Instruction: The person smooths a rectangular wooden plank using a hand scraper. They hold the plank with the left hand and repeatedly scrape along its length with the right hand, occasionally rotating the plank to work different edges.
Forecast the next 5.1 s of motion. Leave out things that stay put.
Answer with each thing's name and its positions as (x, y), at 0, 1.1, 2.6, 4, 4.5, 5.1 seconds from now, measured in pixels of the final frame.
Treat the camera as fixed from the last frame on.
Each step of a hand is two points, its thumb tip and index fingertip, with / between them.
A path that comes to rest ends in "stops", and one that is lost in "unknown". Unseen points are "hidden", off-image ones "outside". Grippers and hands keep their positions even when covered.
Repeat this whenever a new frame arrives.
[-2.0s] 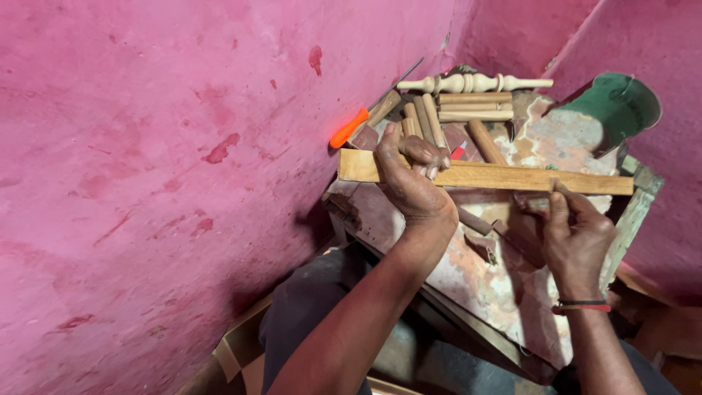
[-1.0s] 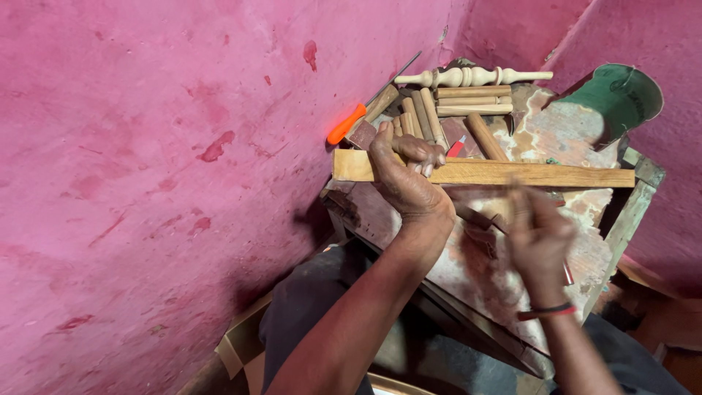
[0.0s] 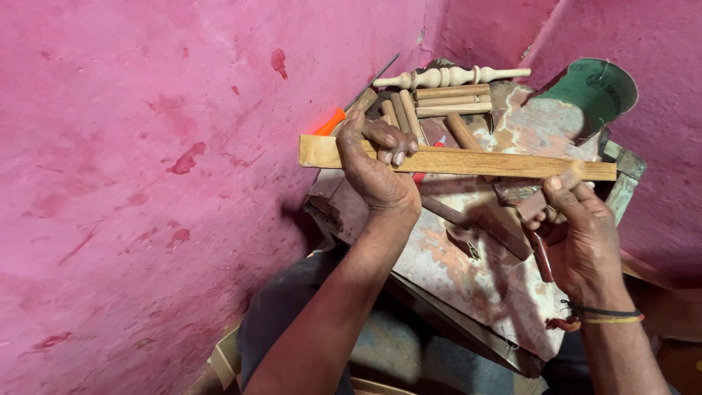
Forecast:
narrow folded sandpaper strip: (570, 177) (481, 215) (453, 237) stops
worn brown sandpaper roll: (503, 234) hidden (514, 180) (506, 181) (521, 178) (528, 187)
left hand: (350, 116)/(376, 149) (352, 117)/(378, 148) (353, 115)/(379, 147) (353, 121)/(380, 153) (354, 126)/(379, 163) (347, 130)/(374, 151)
right hand: (553, 183)/(548, 188) (499, 214)/(501, 221) (537, 193)/(548, 188) (511, 183)/(515, 174) (519, 178)/(518, 177) (538, 193)/(536, 185)

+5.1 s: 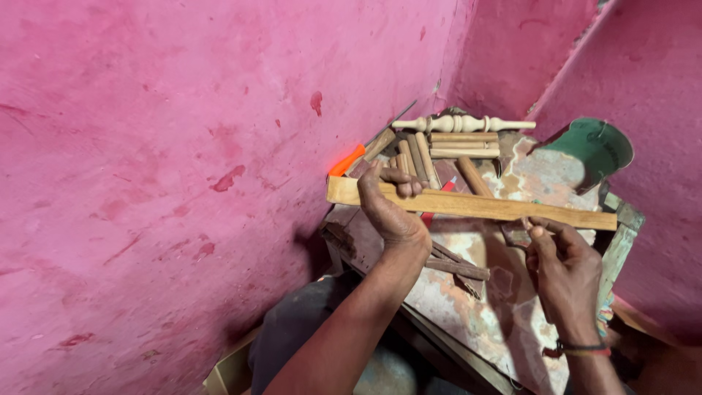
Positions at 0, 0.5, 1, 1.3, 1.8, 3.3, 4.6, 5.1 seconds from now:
long rectangular wooden plank: (472, 205) (474, 202) (469, 186) (495, 207) (526, 233) (467, 235) (467, 218) (504, 228)
worn brown sandpaper roll: (526, 225) (498, 246) (486, 259) stops
square folded reddish sandpaper: (357, 169) (357, 169) (357, 169) (357, 169) (357, 169) (357, 169) (556, 231) (501, 234)
left hand: (371, 165)/(393, 184) (417, 172)/(430, 176) (389, 147)/(402, 152) (394, 156)/(408, 167) (514, 240)/(497, 235) (423, 257)/(428, 233) (455, 235)/(437, 208) (470, 244)/(469, 221)
right hand: (536, 231)/(534, 224) (501, 254)/(504, 255) (577, 226)/(563, 225) (605, 227)/(594, 227) (621, 239)/(609, 233) (448, 155)/(450, 148) (559, 228)/(569, 220) (500, 258)/(498, 238)

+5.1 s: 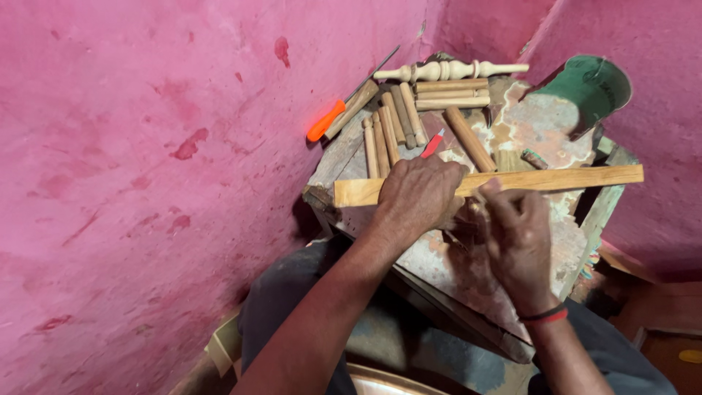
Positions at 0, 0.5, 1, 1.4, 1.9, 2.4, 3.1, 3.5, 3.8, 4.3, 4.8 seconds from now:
long rectangular wooden plank: (489, 183) (489, 187) (452, 179) (455, 177) (456, 146) (472, 144) (460, 160) (452, 162) stops
square folded reddish sandpaper: (487, 190) (512, 185) (513, 179) (514, 172) (527, 157) (536, 154) (526, 160) (523, 159) (489, 160) (484, 162) (467, 165)
left hand: (454, 203)/(453, 178) (452, 200)/(449, 188) (432, 200)/(419, 177) (437, 189)/(427, 177) (547, 237)/(490, 250) (372, 109)/(405, 114) (270, 123)/(348, 152) (277, 126)/(333, 153) (283, 130)/(333, 155) (290, 136)/(333, 160) (284, 135)/(333, 163)
right hand: (486, 215)/(483, 194) (516, 198)/(508, 182) (510, 195)/(509, 178) (500, 189)/(514, 158) (517, 169)/(536, 140) (531, 168)/(543, 137) (523, 178)/(530, 144) (524, 177)/(526, 153) (481, 167)/(486, 162) (491, 178)/(479, 163) (479, 189)/(465, 166)

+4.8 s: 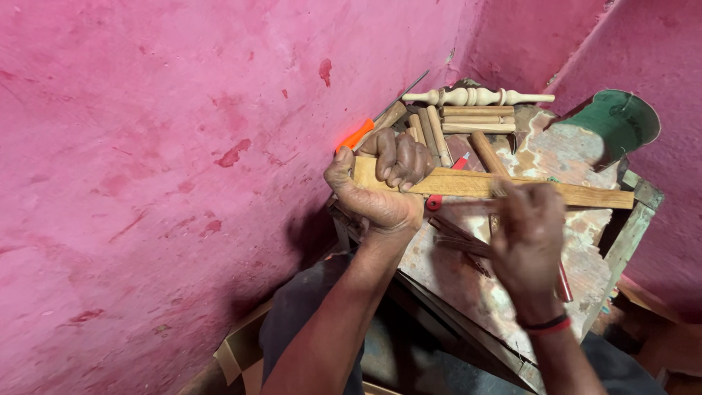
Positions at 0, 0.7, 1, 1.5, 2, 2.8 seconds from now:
square folded reddish sandpaper: (499, 187) (522, 188) (507, 196) (485, 207) (495, 205) (511, 208)
left hand: (338, 145)/(377, 174) (385, 154)/(413, 184) (408, 159)/(429, 190) (399, 157)/(424, 188) stops
right hand: (510, 210)/(498, 187) (532, 208)/(523, 186) (516, 224)/(508, 198) (492, 236)/(491, 212) (503, 230)/(500, 209) (512, 229)/(509, 212)

